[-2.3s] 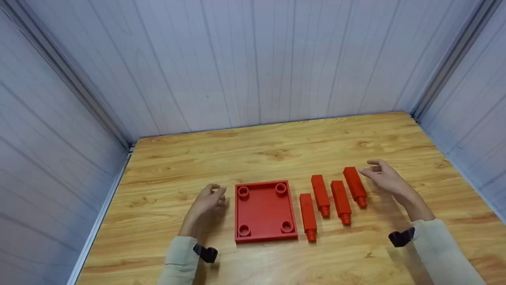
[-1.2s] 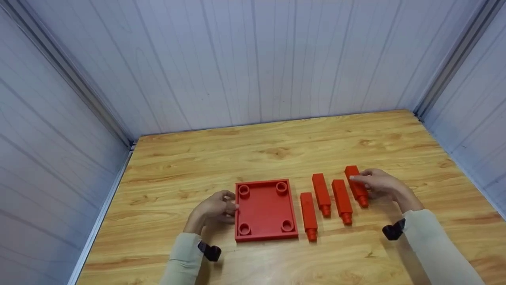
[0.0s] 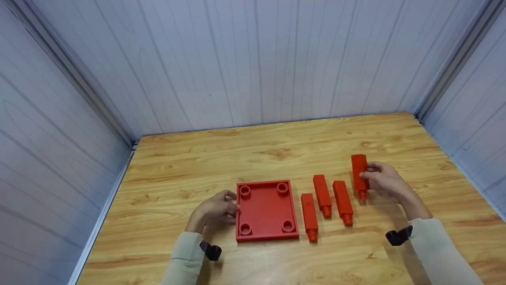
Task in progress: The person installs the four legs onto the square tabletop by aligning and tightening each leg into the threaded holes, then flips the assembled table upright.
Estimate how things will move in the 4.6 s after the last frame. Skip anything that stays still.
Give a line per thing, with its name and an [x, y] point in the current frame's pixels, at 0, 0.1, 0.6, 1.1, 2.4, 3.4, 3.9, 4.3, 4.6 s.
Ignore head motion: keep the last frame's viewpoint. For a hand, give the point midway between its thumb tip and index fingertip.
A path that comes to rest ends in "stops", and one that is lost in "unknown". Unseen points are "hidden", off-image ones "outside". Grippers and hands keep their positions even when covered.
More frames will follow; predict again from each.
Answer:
red square table leg: [360, 176] [359, 172] [350, 164] [336, 160] [289, 164] [269, 169] [263, 171] [255, 172] [249, 172]
right hand: [360, 167] [359, 163] [350, 157] [336, 154] [288, 159] [269, 163] [262, 165] [254, 167] [249, 167]

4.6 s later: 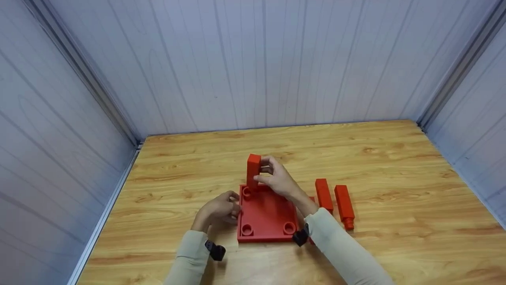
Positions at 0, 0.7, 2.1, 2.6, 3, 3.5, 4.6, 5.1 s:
red square table leg: [253, 173] [247, 178] [247, 182] stops
right hand: [253, 168] [247, 172] [243, 175] [242, 174] [242, 175] [241, 175] [240, 177] [245, 178]

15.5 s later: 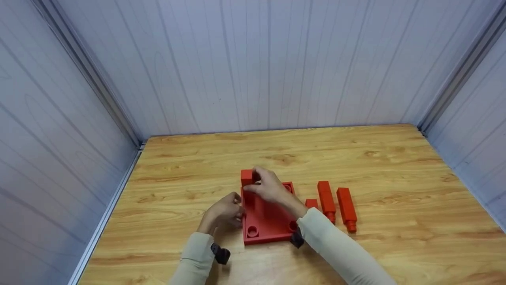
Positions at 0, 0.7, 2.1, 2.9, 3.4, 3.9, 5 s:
right hand: [243, 182] [243, 181] [268, 174] [296, 174] [309, 177] [323, 180] [343, 184]

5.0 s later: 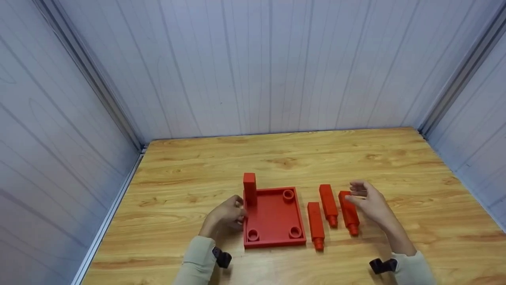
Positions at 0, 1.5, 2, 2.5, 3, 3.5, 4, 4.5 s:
red square table leg: [349, 211] [350, 211] [351, 205] [347, 197] [338, 193] [328, 188] [315, 184] [307, 181]
right hand: [345, 187] [348, 201] [352, 195] [348, 188] [339, 183] [329, 179] [316, 177] [308, 175]

